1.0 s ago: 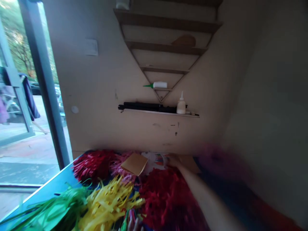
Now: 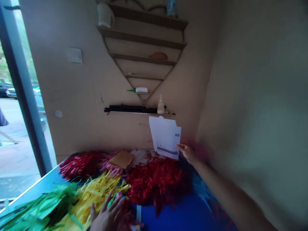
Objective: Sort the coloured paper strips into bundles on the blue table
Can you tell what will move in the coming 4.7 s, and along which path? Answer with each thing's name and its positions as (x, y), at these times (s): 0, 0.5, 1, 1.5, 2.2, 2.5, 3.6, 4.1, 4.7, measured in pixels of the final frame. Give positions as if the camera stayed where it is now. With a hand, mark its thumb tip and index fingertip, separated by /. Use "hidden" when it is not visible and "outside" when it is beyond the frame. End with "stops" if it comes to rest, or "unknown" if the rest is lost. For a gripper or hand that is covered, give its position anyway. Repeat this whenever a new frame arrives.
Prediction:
white printed packaging cards: (165, 137) outside outside outside outside outside outside outside hidden
right hand: (176, 144)/(173, 146) outside outside outside/(196, 219) outside outside outside/(201, 229) outside outside

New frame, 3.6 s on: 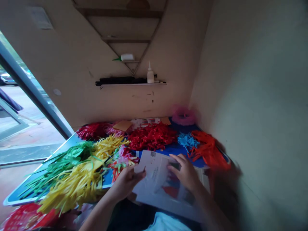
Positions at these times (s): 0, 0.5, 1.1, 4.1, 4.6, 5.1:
white printed packaging cards: (166, 185) (159, 188) (150, 191) hidden (169, 180) (158, 160)
left hand: (145, 175)/(146, 172) (140, 165)/(141, 170) (146, 170)/(141, 177) unknown
right hand: (169, 165)/(169, 155) (179, 174)/(179, 166) (156, 180)/(151, 182) unknown

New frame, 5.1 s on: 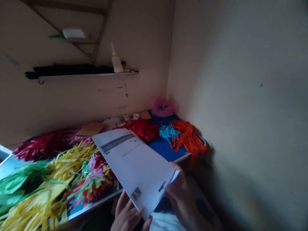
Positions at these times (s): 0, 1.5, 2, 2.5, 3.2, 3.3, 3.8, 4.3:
white printed packaging cards: (137, 168) (142, 205) (146, 204) (137, 214) (132, 217) (133, 217) (135, 215) (145, 198)
left hand: (147, 212)/(142, 207) (132, 210)/(130, 223) (124, 220)/(131, 205) (110, 209)/(114, 199) (107, 205)/(101, 208) (107, 205)/(101, 202) (116, 205)/(119, 197) (125, 200)/(124, 190)
right hand: (168, 183)/(171, 164) outside (160, 166)/(163, 173) (153, 180)/(155, 180) (148, 187)/(147, 187) (145, 188)/(145, 188) (148, 187)/(146, 187) (154, 172)/(154, 172)

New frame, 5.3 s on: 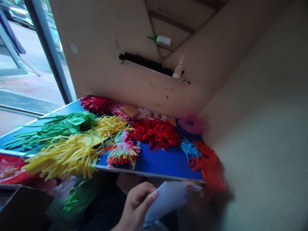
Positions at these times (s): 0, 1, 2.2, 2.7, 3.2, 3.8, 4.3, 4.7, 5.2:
white printed packaging cards: (169, 198) (159, 195) hidden hidden (162, 206) (154, 207) (155, 203) (156, 208) (157, 209)
brown kraft paper sheet: (130, 110) (130, 110) (131, 109) (141, 126) (166, 165) (164, 185) (162, 180) (163, 183) (163, 183)
left hand: (157, 193)/(158, 200) (149, 176)/(148, 177) unknown
right hand: (188, 185)/(183, 186) (179, 179)/(168, 179) (122, 107)/(124, 106) unknown

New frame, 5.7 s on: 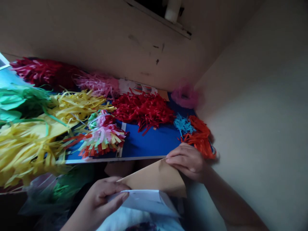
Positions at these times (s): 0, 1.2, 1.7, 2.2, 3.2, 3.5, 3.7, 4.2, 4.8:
white printed packaging cards: (150, 201) (142, 171) (144, 174) (181, 142) stops
brown kraft paper sheet: (155, 178) (148, 142) (144, 151) (139, 191) (140, 190) (139, 192) (136, 200) (137, 203) (140, 205)
left hand: (129, 192)/(131, 204) (131, 172)/(132, 170) (131, 173)/(123, 177) (117, 185)/(107, 185) (116, 187)/(117, 180) (114, 191)/(114, 180) (109, 195)/(110, 188) (112, 193)/(112, 188) (115, 199)/(115, 196)
right hand: (170, 162)/(165, 162) (146, 165)/(147, 163) (163, 172)/(166, 165) (164, 151)/(161, 146) (158, 173)/(156, 164) (159, 178)/(157, 169) (159, 179)/(157, 174) (161, 175)/(159, 180) (163, 178)/(162, 179)

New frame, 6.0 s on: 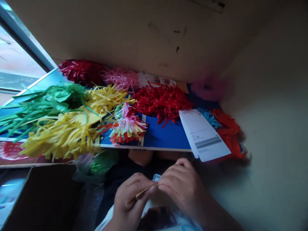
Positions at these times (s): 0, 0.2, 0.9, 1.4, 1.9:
brown kraft paper sheet: (153, 192) (158, 194) (158, 188) (163, 196) (169, 189)
left hand: (152, 188)/(158, 184) (148, 184)/(152, 185) (153, 193)/(157, 180) (150, 185)/(155, 189) (161, 185)/(167, 187)
right hand: (161, 182)/(162, 185) (164, 184)/(167, 182) (166, 180)/(169, 186) (169, 184)/(173, 187) (165, 185)/(169, 191)

